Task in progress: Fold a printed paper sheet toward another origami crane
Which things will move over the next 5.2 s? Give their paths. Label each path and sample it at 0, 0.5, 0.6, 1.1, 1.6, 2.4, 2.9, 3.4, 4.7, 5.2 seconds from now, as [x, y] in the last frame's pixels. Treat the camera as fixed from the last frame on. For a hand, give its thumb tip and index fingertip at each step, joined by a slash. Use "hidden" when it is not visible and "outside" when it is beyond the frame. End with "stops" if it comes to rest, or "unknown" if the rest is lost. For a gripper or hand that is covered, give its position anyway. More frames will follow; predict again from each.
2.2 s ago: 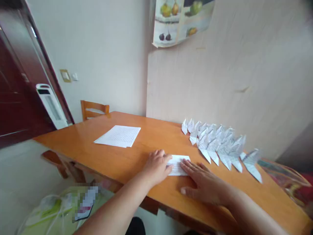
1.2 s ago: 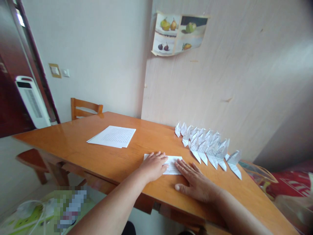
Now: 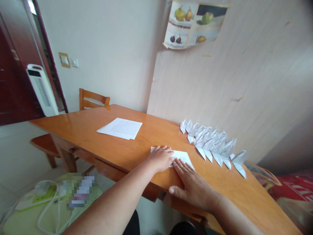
left hand: [174, 158]/[175, 153] [174, 159]/[175, 153] [173, 159]/[175, 153] [178, 164]/[175, 153] stops

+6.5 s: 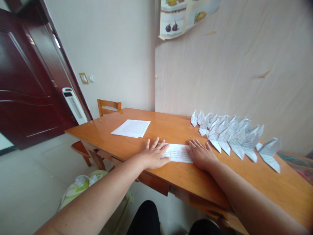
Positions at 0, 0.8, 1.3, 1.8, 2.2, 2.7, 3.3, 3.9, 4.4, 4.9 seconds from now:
left hand: [172, 158]/[169, 145] [160, 158]/[158, 143] [156, 157]/[157, 142] [167, 149]/[169, 143] [169, 154]/[170, 146] stops
right hand: [188, 148]/[188, 142] [188, 149]/[189, 142] [188, 149]/[189, 143] [188, 149]/[189, 143] [188, 149]/[188, 142] [188, 148]/[189, 139] [175, 158]/[179, 146] [193, 156]/[196, 146] [166, 171]/[170, 156] [177, 175]/[183, 161]

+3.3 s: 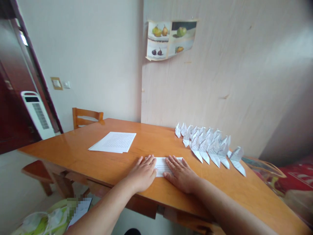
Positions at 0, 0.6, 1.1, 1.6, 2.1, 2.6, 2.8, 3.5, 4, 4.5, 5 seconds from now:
folded printed paper sheet: [165, 167] [165, 166] [166, 166] [167, 167] [166, 166] [168, 166] [166, 167] [166, 166] [166, 169] [166, 183] [172, 188]
right hand: [164, 174]/[166, 160] [180, 169]/[182, 159] [155, 190]/[158, 172] [166, 194]/[171, 176] [177, 190]/[180, 176] [186, 184]/[191, 173] [182, 190]/[184, 172] [182, 190]/[183, 175] [183, 189]/[184, 173] [188, 192]/[185, 179] [181, 209]/[174, 196]

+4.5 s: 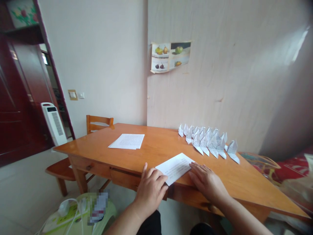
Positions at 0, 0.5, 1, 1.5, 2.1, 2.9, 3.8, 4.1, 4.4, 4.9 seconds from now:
folded printed paper sheet: [174, 168] [179, 170] [181, 175] [184, 179] [182, 183] [177, 181] [183, 181] [186, 182] [187, 181] [183, 182]
left hand: [166, 186]/[169, 180] [176, 187]/[178, 184] [163, 173]/[165, 174] [167, 188]/[170, 178] [172, 178]/[175, 186] [173, 180]/[171, 189] [182, 187]/[176, 196] [184, 190]/[179, 196] [180, 184]/[175, 196] [167, 171]/[167, 174]
right hand: [191, 174]/[189, 166] [187, 186]/[180, 177] [196, 189]/[188, 181] [199, 192]/[194, 183] [199, 195]/[192, 185] [189, 186]/[185, 177] [182, 180]/[191, 162] [184, 177]/[191, 161] [189, 175]/[189, 165] [199, 172]/[206, 158]

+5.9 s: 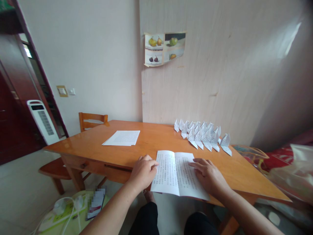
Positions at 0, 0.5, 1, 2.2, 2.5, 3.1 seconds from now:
folded printed paper sheet: [177, 174] [178, 173] [178, 175] [178, 158] stops
left hand: [155, 167]/[159, 167] [152, 178]/[162, 167] [156, 175]/[164, 170] [159, 160]/[158, 164] [158, 158]/[157, 149] [181, 166]/[182, 157]
right hand: [197, 170]/[188, 165] [198, 173]/[189, 167] [205, 177]/[194, 167] [196, 165]/[202, 174] [194, 162]/[198, 165] [194, 161]/[194, 151]

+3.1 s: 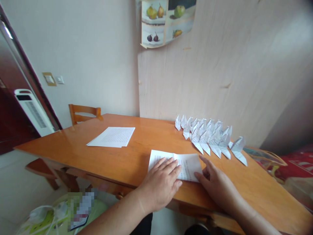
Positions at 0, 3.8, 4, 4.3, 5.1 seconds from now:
left hand: [182, 182]/[184, 168] [178, 190]/[181, 172] [183, 197]/[181, 169] [186, 195]/[182, 171] [181, 185]/[183, 170]

